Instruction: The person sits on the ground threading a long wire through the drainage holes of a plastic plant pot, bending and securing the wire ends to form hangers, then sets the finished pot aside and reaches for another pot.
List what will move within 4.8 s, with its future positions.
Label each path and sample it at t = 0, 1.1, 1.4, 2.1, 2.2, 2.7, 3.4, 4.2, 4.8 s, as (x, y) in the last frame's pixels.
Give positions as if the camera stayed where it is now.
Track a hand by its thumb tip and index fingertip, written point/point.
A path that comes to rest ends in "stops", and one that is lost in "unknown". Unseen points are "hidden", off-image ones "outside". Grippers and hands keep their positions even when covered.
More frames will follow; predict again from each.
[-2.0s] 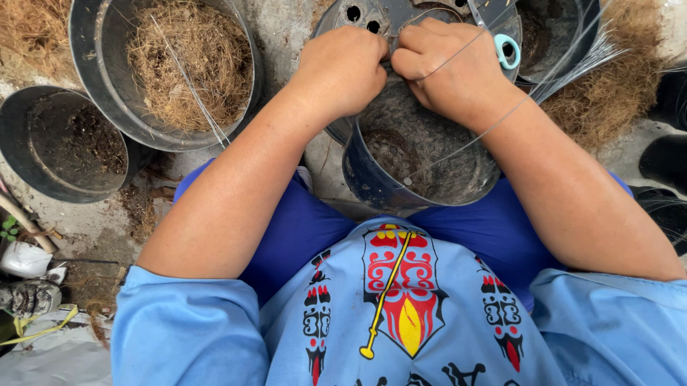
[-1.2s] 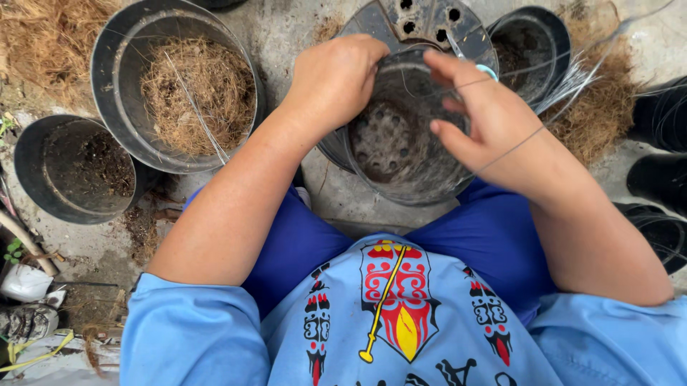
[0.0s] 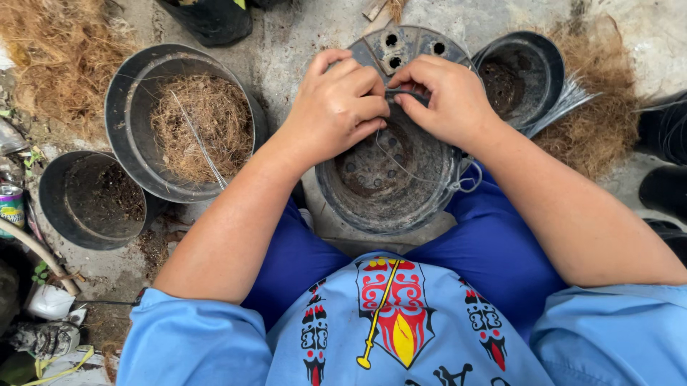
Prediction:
dusty black plastic plant pot: (386, 161) (371, 167) stops
thin wire hanger with loop: (451, 184) (363, 146) (408, 149) (437, 156) (435, 157) (422, 155) (385, 183) (417, 201) (398, 209)
left hand: (382, 124)/(378, 115) (367, 105)/(362, 108) (379, 121)/(374, 107) (384, 109)/(377, 97) (381, 112)/(375, 101) (375, 111)/(371, 107) (369, 114)/(361, 110) (371, 104)/(368, 101) (370, 107)/(363, 112)
right hand: (401, 98)/(398, 83) (379, 87)/(377, 88) (384, 85)/(382, 86) (384, 83)/(382, 86) (384, 83)/(383, 85) (385, 79)/(384, 80) (380, 85)/(381, 89) (377, 83)/(377, 83) (373, 90)/(376, 93)

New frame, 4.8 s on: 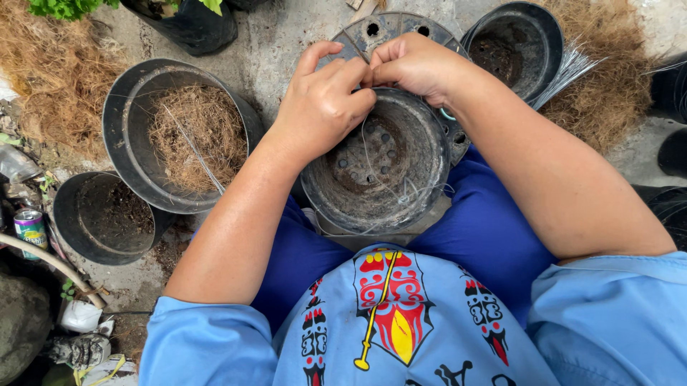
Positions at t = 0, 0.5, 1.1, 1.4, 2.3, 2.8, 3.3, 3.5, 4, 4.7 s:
thin wire hanger with loop: (403, 199) (396, 218) (379, 236) (358, 245) (391, 215) (392, 214) (415, 186) (415, 194) (415, 156) (411, 151)
left hand: (363, 99)/(357, 105) (362, 96)/(354, 104) (360, 101)/(350, 101) (361, 104)/(342, 103) (365, 97)/(345, 95) (364, 98)/(347, 92) (365, 98)/(356, 103) (362, 101)/(356, 104) (365, 108)/(359, 108) (366, 109)/(359, 112)
right hand: (367, 81)/(370, 83) (368, 83)/(366, 84) (368, 81)/(366, 82) (368, 95)/(364, 85) (375, 92)/(371, 81) (376, 88)/(372, 80) (377, 87)/(375, 78) (377, 78)/(376, 74) (376, 66)/(374, 69) (380, 59)/(379, 52)

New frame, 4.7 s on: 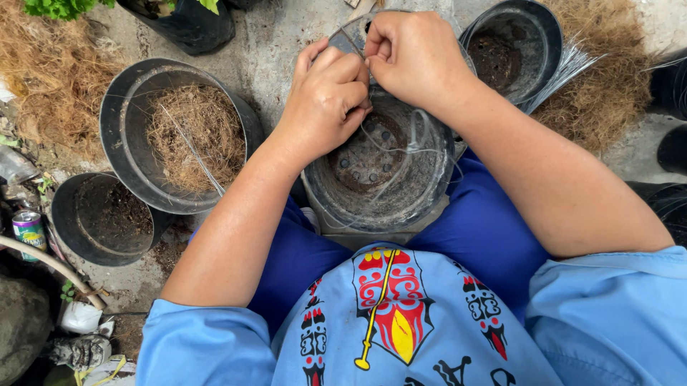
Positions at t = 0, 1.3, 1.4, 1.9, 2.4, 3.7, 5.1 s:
thin wire hanger with loop: (410, 149) (385, 227) (409, 225) (408, 219) (400, 235) (437, 231) (420, 122)
left hand: (364, 108)/(358, 111) (365, 92)/(360, 94) (370, 91)/(364, 91) (373, 90)/(370, 80) (372, 96)/(365, 97) (370, 93)/(354, 92) (367, 88)/(355, 87)
right hand: (378, 57)/(377, 50) (374, 75)/(377, 79) (371, 75)/(374, 80) (373, 70)/(371, 81) (383, 70)/(380, 78) (378, 78)/(377, 77) (389, 91)/(387, 87)

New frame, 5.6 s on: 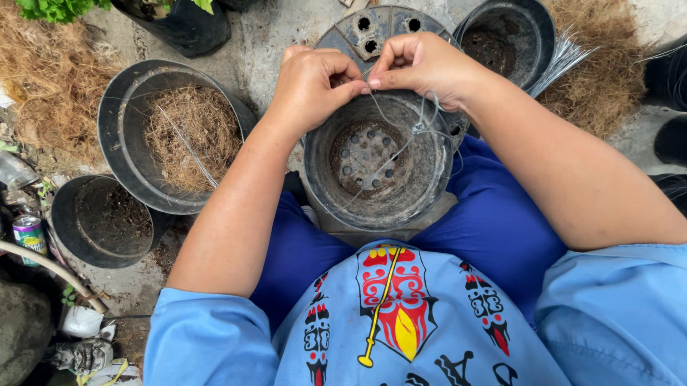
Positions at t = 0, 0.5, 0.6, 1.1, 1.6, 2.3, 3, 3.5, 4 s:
dusty black plastic plant pot: (378, 157) (381, 155) (382, 155) (385, 156) (385, 160) (385, 155) (389, 145) (397, 129) (421, 44)
thin wire hanger with loop: (418, 128) (434, 97) (431, 97) (443, 126) (448, 131) (440, 122) (454, 88) (498, 56) hidden
left hand: (367, 88)/(354, 84) (366, 81)/(355, 83) (366, 82)/(355, 83) (369, 88)/(354, 87) (372, 88)/(360, 85) (370, 91)/(367, 81) (367, 83)/(368, 62) (382, 49)/(390, 42) (307, 2)/outside
right hand: (374, 82)/(379, 78) (373, 90)/(377, 80) (370, 93)/(381, 78) (380, 98)/(379, 82) (378, 94)/(382, 85) (374, 95)/(379, 78) (392, 108)/(387, 74) (410, 90)/(412, 70) (481, 8)/(487, 22)

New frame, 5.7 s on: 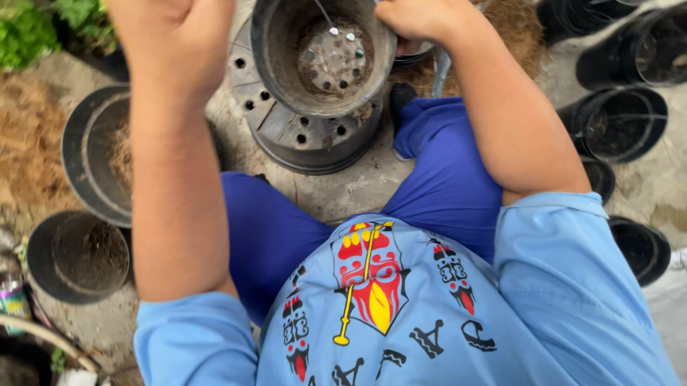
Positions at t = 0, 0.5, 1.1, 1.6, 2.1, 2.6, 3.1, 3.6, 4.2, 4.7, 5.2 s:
dusty black plastic plant pot: (324, 48) (369, 4) (422, 14) (572, 124) (576, 199) (525, 174) (520, 173) (506, 167) (485, 194) (483, 191) (481, 182)
thin wire hanger with loop: (324, 13) hidden hidden hidden hidden (605, 220) (592, 235) (591, 230) (554, 273) (555, 257) (545, 253)
black pot with soil residue: hidden (533, 133) (533, 133) (533, 133) (533, 133) (533, 133) (533, 133) (533, 133) (487, 120) (490, 118) (482, 120)
left hand: outside/(205, 9) (265, 38)/(257, 0) (252, 50)/(254, 31) (232, 55)/(234, 36) (236, 57)/(237, 37) (226, 68)/(226, 53) (233, 80)/(233, 65) (398, 149)/(417, 129) (467, 153)/(466, 150) (491, 137)/(490, 138) (472, 147)/(472, 145)
right hand: (383, 15)/(386, 37) outside (480, 8)/(459, 19) (623, 119)/(617, 112) (628, 231)/(619, 229) (530, 211)/(536, 199) (518, 204)/(523, 194) (497, 201)/(504, 193) (469, 220)/(478, 213) (468, 210)/(471, 207) (466, 201)/(471, 195)

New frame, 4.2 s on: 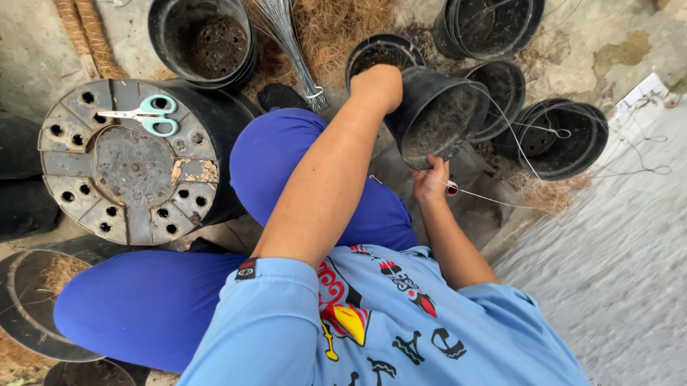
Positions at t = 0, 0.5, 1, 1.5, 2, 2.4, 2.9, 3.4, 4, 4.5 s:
dusty black plastic plant pot: (435, 116) (430, 116) (425, 106) (416, 100) (407, 96) (403, 102) (400, 92) (395, 76) (396, 71) (410, 94)
thin wire hanger with loop: (531, 161) (525, 146) (515, 146) (505, 136) (491, 127) (483, 125) (489, 122) (479, 96) (462, 66) (488, 77)
black pot with soil residue: (384, 56) (384, 53) (380, 58) (373, 60) (370, 68) (370, 69) (368, 66) (355, 84) (360, 100) (364, 113)
left hand: (393, 90)/(392, 85) (404, 63)/(406, 63) (392, 83)/(393, 80) (401, 83)/(387, 79) (388, 97)/(379, 107) (386, 102)/(384, 106) (377, 116)/(381, 95) (334, 127)/(335, 97) (301, 202)/(308, 182) (296, 198)/(302, 178)
right hand: (431, 149)/(438, 137) (424, 142)/(427, 136) (419, 133)/(422, 124) (417, 121)/(424, 108) (417, 113)/(433, 100) (406, 122)/(416, 114) (409, 104)/(438, 90) (398, 92)/(404, 85) (415, 84)/(424, 77) (426, 116)/(429, 103)

